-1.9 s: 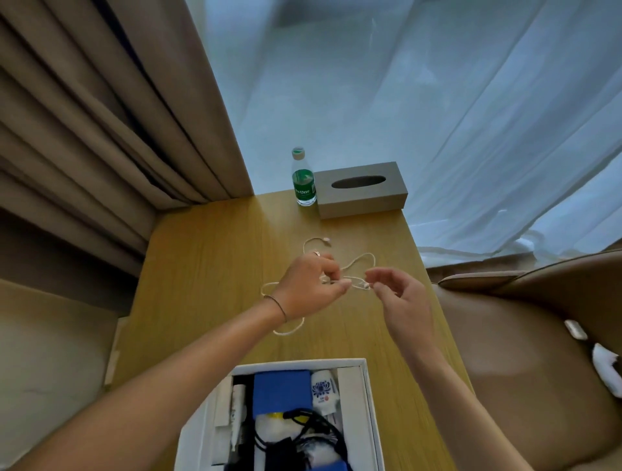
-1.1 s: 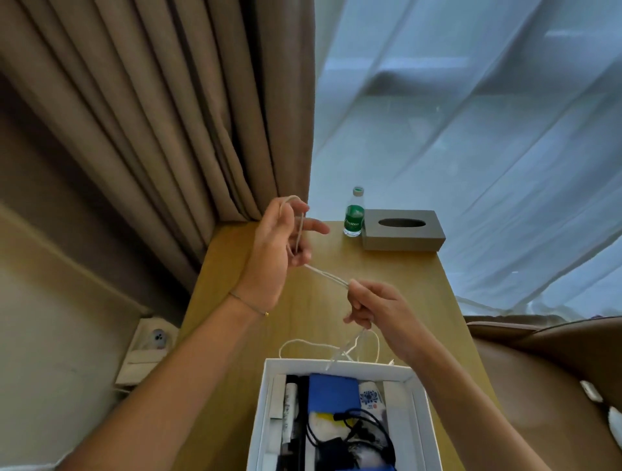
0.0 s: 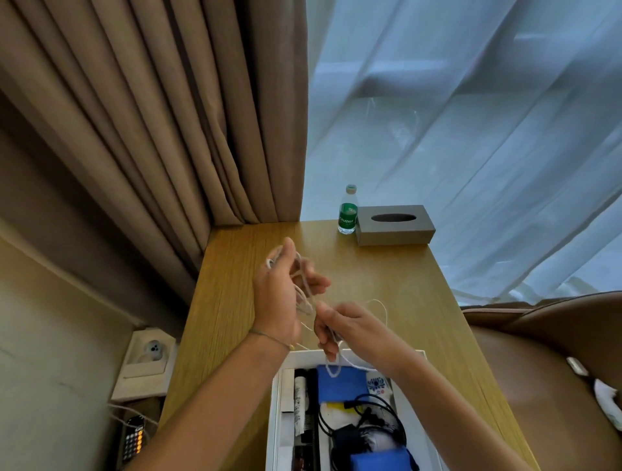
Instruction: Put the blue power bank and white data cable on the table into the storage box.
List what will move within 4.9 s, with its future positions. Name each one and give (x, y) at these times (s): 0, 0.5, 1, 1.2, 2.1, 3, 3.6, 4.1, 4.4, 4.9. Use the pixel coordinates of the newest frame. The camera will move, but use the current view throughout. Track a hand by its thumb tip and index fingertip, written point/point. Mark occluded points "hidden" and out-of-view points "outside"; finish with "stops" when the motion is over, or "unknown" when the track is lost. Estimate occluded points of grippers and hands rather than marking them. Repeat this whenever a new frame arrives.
white data cable: (305, 296) (343, 324) (323, 295) (311, 297) (306, 293) (309, 306) (294, 290) (307, 304) (290, 302) (337, 343)
left hand: (292, 239)/(305, 260) (360, 342)/(336, 340) (325, 268)/(346, 271) (302, 248)/(319, 269) (297, 245)/(329, 268) (327, 279)/(348, 294) (316, 269)/(312, 300) (322, 280)/(342, 300) (274, 253)/(296, 272) (369, 346)/(342, 365)
right hand: (313, 304)/(319, 340) (363, 303)/(368, 319) (345, 281)/(343, 308) (325, 298)/(330, 336) (340, 310)/(337, 338) (367, 283)/(354, 304) (306, 385)/(311, 425) (355, 299)/(355, 329) (289, 395)/(297, 436) (351, 291)/(355, 315)

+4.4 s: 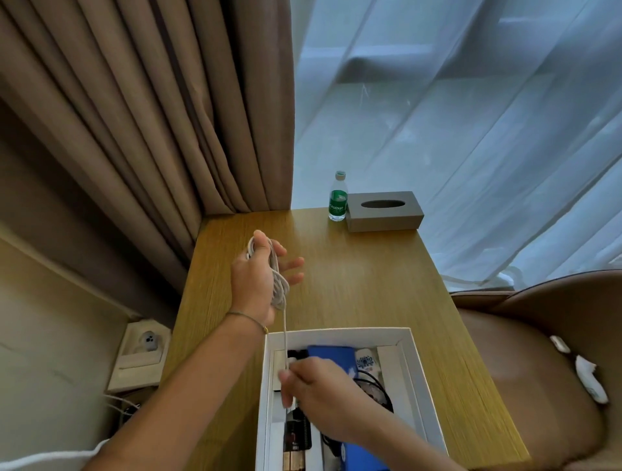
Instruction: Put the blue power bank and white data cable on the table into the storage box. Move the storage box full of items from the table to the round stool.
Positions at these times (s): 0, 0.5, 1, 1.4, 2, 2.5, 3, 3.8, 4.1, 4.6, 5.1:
white data cable: (276, 280) (322, 316) (294, 325) (326, 345) (351, 364) (366, 386) (370, 392) (348, 389) (350, 387) (362, 372) (357, 369)
white storage box: (346, 398) (346, 398) (346, 398) (346, 398) (346, 398) (346, 398) (346, 398) (346, 398) (348, 402) (359, 384) (354, 385)
left hand: (259, 232)/(282, 251) (351, 315)/(327, 337) (278, 280)/(298, 295) (319, 319)/(325, 360) (359, 376)/(360, 372) (351, 393)/(360, 366) (371, 388)/(366, 373) (263, 380)/(246, 413) (267, 386)/(256, 418) (278, 369)/(271, 398) (276, 343)/(260, 369)
right hand: (276, 367)/(284, 405) (335, 267)/(338, 288) (305, 361)/(309, 389) (326, 361)/(330, 363) (365, 360)/(366, 375) (397, 391)/(390, 387) (392, 393)/(385, 391) (414, 381)/(439, 404) (417, 383)/(436, 411) (431, 366)/(446, 395) (445, 382)/(453, 421)

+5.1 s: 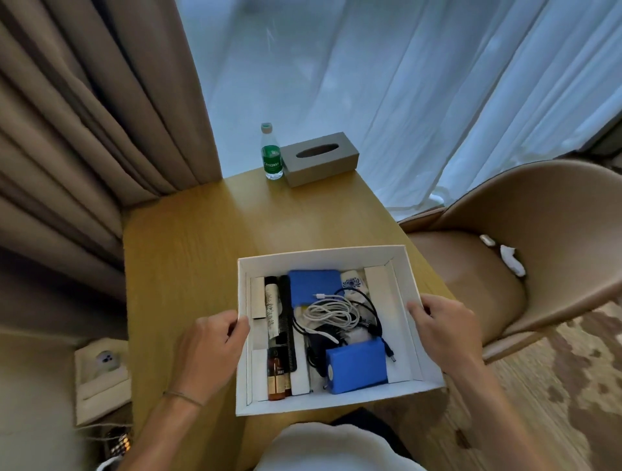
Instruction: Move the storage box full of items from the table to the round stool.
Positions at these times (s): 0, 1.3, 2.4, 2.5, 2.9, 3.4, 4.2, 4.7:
white data cable: (331, 313) outside hidden hidden hidden hidden hidden hidden
white storage box: (332, 328) outside hidden hidden hidden hidden hidden hidden
left hand: (246, 315)/(236, 345) outside unknown

